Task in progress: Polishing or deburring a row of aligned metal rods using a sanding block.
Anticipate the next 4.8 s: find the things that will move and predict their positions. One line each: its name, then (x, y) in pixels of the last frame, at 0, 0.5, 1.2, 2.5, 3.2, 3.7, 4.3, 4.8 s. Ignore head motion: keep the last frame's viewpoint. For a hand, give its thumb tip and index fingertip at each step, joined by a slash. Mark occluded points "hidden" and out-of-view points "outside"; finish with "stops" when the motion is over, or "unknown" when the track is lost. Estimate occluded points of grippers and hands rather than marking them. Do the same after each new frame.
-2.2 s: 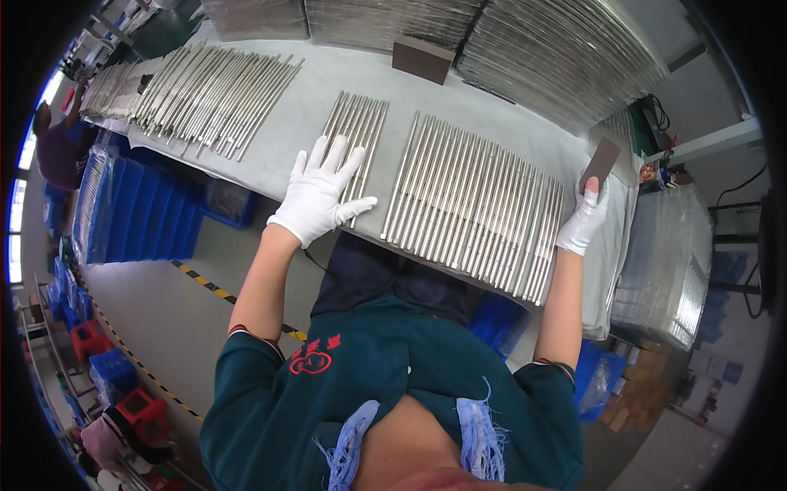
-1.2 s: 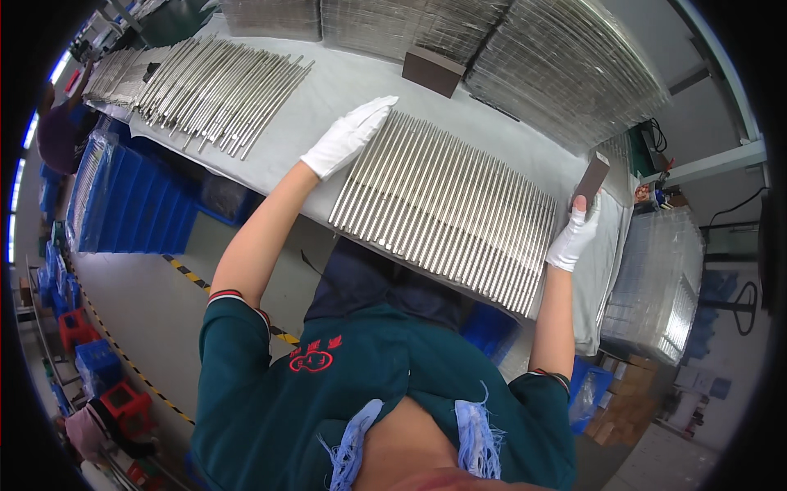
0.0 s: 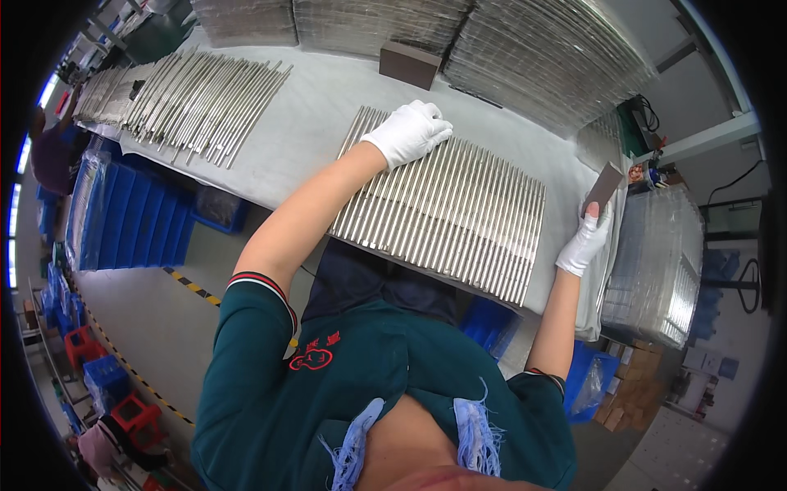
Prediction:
left hand: (447, 134)/(443, 131) (470, 148)/(469, 141) (496, 159)/(490, 154) (542, 198)/(534, 180) (517, 302)/(540, 258) (414, 270)/(425, 201) (382, 255)/(386, 184) (388, 254)/(391, 184)
right hand: (594, 200)/(604, 192) (590, 200)/(608, 194) (578, 201)/(606, 190) unknown

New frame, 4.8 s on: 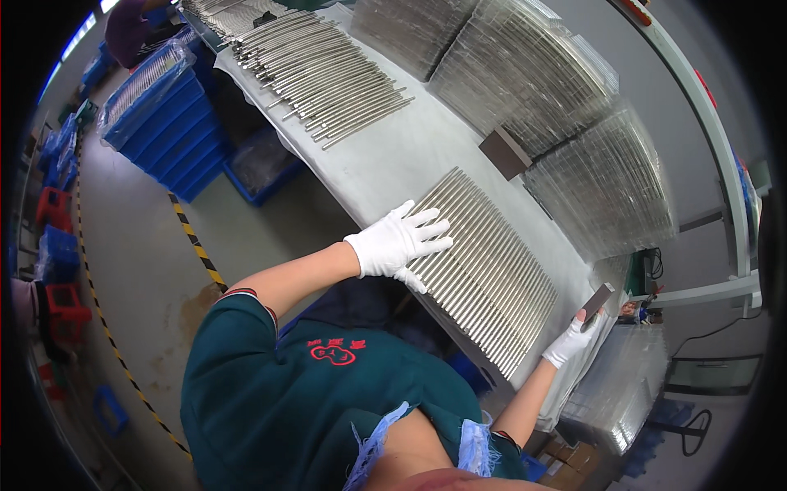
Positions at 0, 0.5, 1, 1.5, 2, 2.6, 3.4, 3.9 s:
brown sanding block: (595, 303) (572, 288) (542, 269) (475, 208) (479, 219) (488, 231) (576, 280) (573, 270)
left hand: (419, 293)/(448, 239) (415, 295)/(447, 240) (426, 239)/(423, 186) (434, 243)/(422, 182) (435, 245)/(424, 185) (434, 245)/(424, 184) (420, 214)/(421, 180) (370, 149)/(372, 138)

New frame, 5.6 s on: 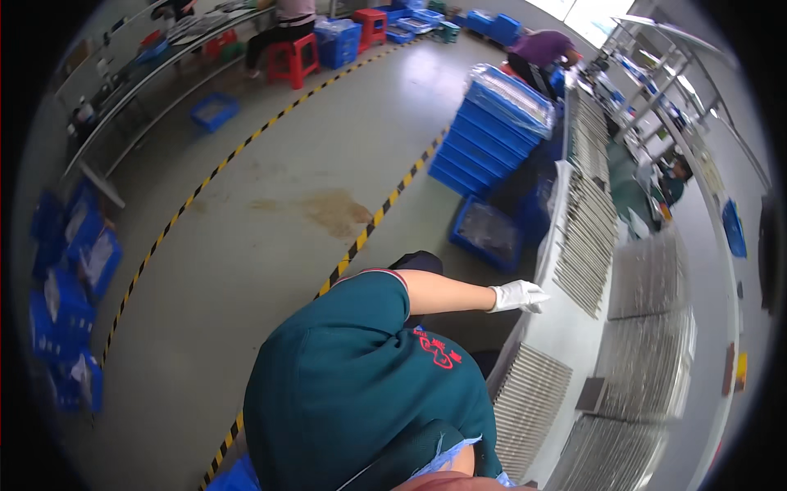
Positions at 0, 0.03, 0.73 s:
left hand: (546, 297)/(546, 302) (533, 286)/(535, 292) (286, 239)/(296, 240)
right hand: (573, 470)/(591, 484) (579, 467)/(598, 481) (590, 287)/(621, 276)

